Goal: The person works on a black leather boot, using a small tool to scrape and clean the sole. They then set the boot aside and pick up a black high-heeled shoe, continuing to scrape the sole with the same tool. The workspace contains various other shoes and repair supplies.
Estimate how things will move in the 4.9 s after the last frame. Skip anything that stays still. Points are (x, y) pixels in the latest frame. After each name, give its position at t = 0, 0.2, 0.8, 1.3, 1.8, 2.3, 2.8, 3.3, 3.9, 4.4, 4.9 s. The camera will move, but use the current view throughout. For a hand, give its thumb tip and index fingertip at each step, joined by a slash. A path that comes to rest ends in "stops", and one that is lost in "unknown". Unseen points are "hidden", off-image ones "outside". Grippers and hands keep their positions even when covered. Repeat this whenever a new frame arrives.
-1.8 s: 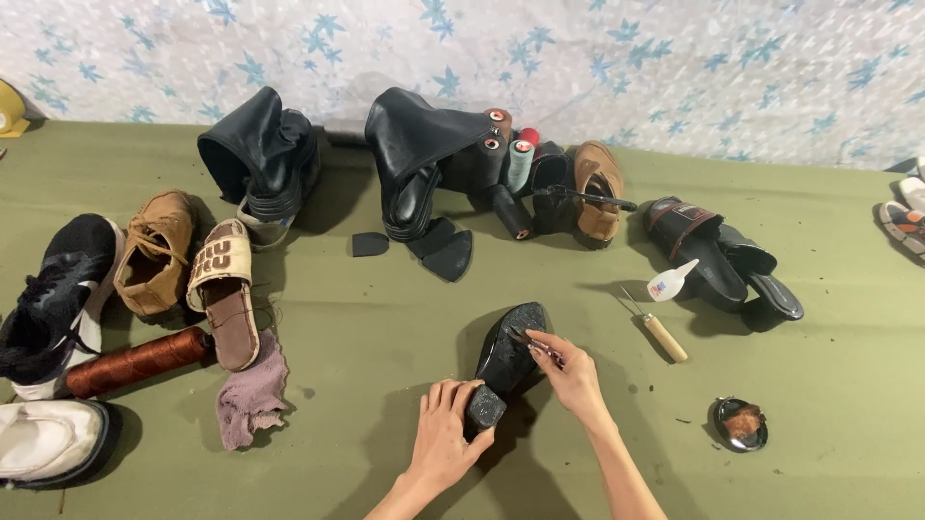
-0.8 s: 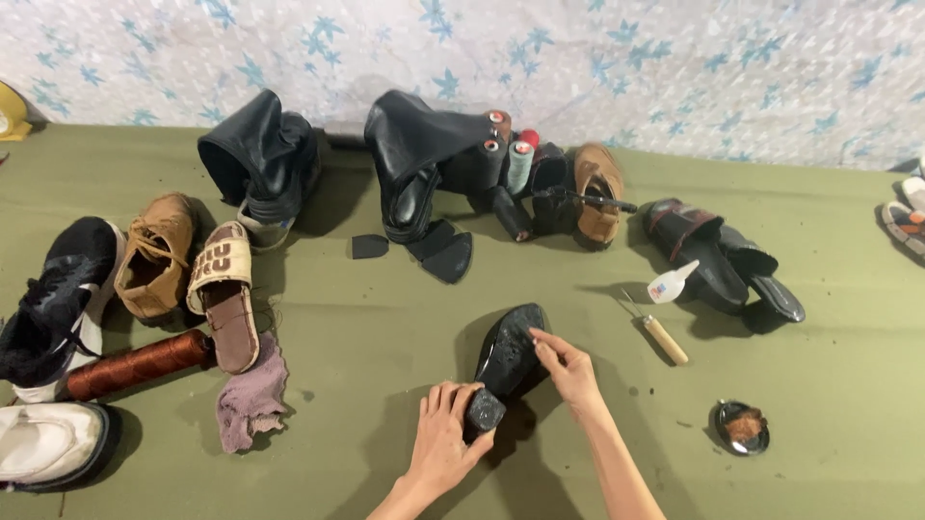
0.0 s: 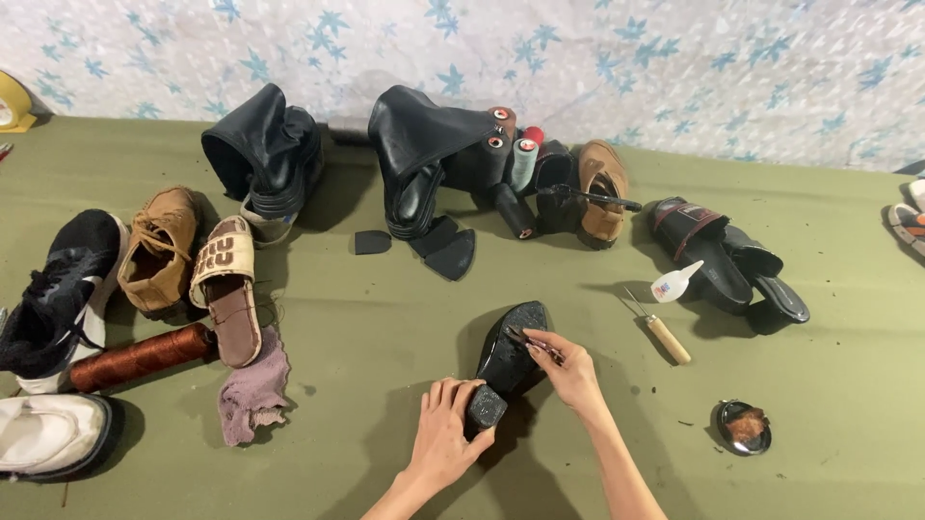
small metal scraping tool: (529, 341) (531, 342) (536, 339) (541, 338) (553, 334) (539, 339) (537, 336) (534, 339) (531, 335) stops
right hand: (533, 350)/(524, 336) (538, 348)/(527, 337) (538, 347)/(530, 333) (544, 344)/(534, 334) (553, 339)/(544, 327) (545, 341)/(538, 336) (538, 337)/(534, 329) (537, 341)/(533, 336) (533, 337)/(528, 327) (531, 342)/(532, 331) (532, 334)/(525, 327)

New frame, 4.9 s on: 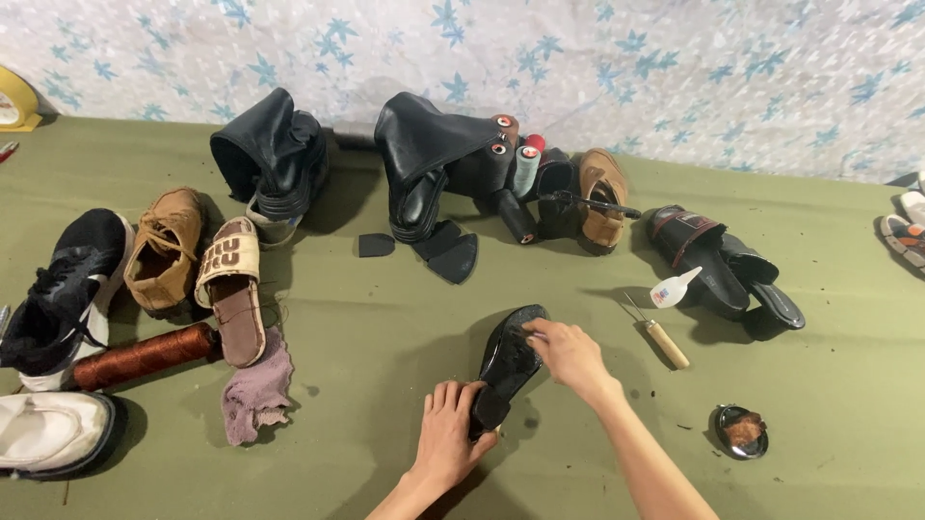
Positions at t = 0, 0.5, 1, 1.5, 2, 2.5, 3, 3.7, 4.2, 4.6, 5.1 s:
small metal scraping tool: (530, 334) (543, 338) (526, 333) (539, 340) (556, 333) (555, 353) (570, 343) (577, 345) (579, 337) (553, 334) (551, 338)
right hand: (533, 337)/(526, 330) (553, 337)/(543, 337) (534, 334)/(523, 330) (545, 342)/(537, 341) (559, 336)/(553, 328) (559, 363)/(550, 348) (573, 354)/(567, 334) (579, 353)/(575, 334) (583, 346)/(579, 327) (558, 341)/(548, 328) (557, 346)/(548, 333)

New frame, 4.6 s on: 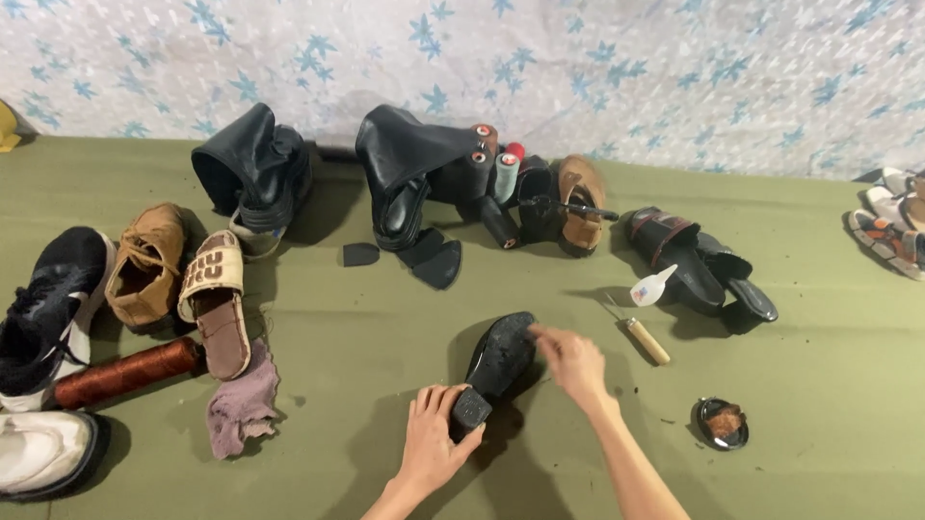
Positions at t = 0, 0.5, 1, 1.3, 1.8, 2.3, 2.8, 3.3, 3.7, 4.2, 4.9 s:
small metal scraping tool: (536, 335) (534, 340) (545, 340) (553, 348) (544, 344) (555, 352) (544, 342) (558, 338) (560, 335) (552, 342) (559, 347)
left hand: (482, 425)/(469, 393) (484, 427)/(470, 391) (480, 436)/(475, 394) (479, 442)/(477, 396) stops
right hand: (542, 342)/(531, 330) (540, 347)/(531, 334) (551, 347)/(542, 338) (564, 354)/(553, 351) (547, 348)/(539, 343) (559, 356)/(550, 356) (551, 346)/(540, 346) (565, 339)/(557, 344) (565, 338)/(556, 343) (559, 347)/(553, 344) (568, 348)/(562, 349)

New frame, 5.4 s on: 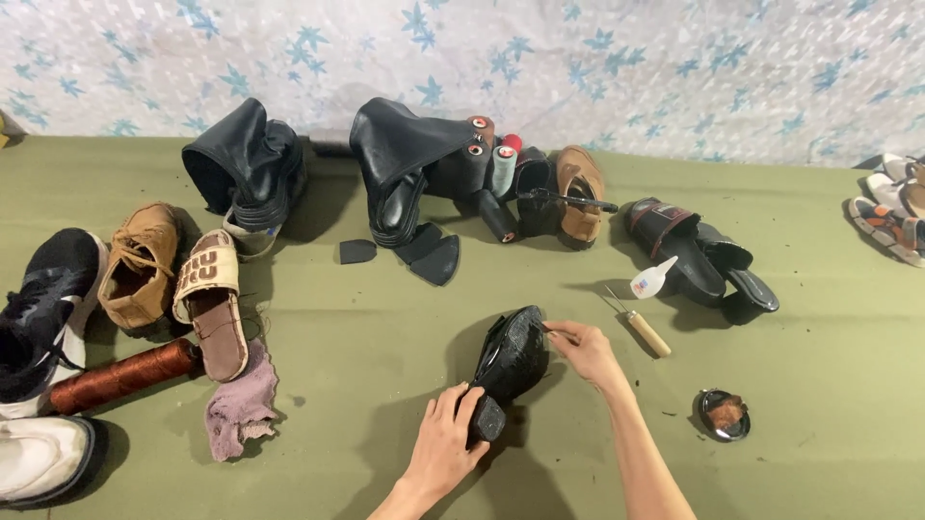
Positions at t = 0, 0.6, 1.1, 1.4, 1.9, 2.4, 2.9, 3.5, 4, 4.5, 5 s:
small metal scraping tool: (551, 331) (549, 319) (547, 320) (530, 350) (546, 349) (524, 337) (527, 344) (524, 339) (537, 351) (528, 351) (540, 367)
right hand: (552, 336)/(543, 329) (546, 323)/(543, 312) (545, 327)/(538, 313) (533, 360)/(523, 344) (554, 356)/(545, 351) (526, 340)/(518, 336) (533, 348)/(524, 343) (529, 342)/(519, 338) (547, 356)/(539, 353) (535, 354)/(525, 348) (549, 368)/(539, 364)

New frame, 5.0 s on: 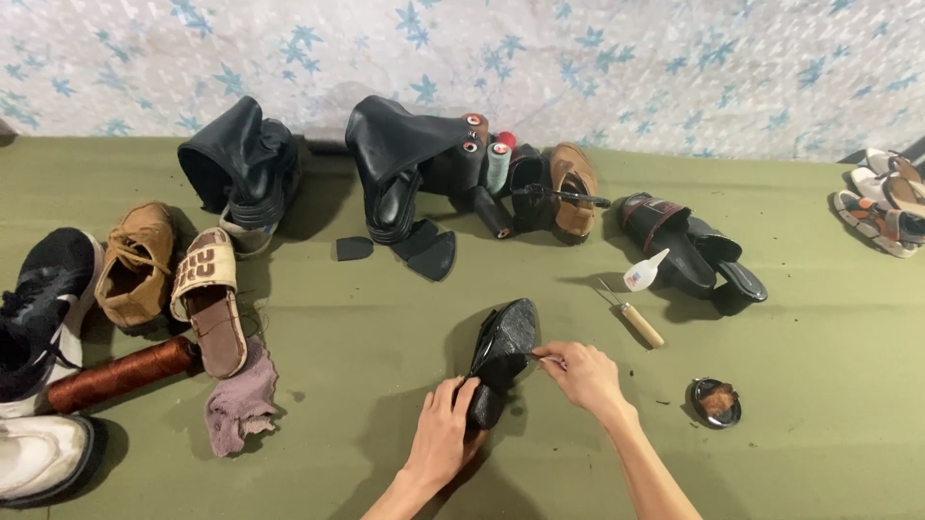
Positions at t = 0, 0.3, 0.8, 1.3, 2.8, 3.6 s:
black high-heeled shoe: (499, 360) (501, 362) (500, 360) (496, 360) (472, 346) (470, 350)
small metal scraping tool: (538, 358) (537, 354) (535, 352) (563, 349) (499, 339) (499, 343)
left hand: (482, 423)/(474, 380) (482, 427)/(476, 382) (480, 427)/(476, 382) (482, 425)/(474, 380) (466, 417)/(456, 379) (465, 416)/(458, 377)
right hand: (546, 359)/(537, 355) (546, 356)/(535, 353) (542, 353)/(532, 350) (561, 354)/(555, 342) (498, 347)/(488, 329) (500, 351)/(491, 334)

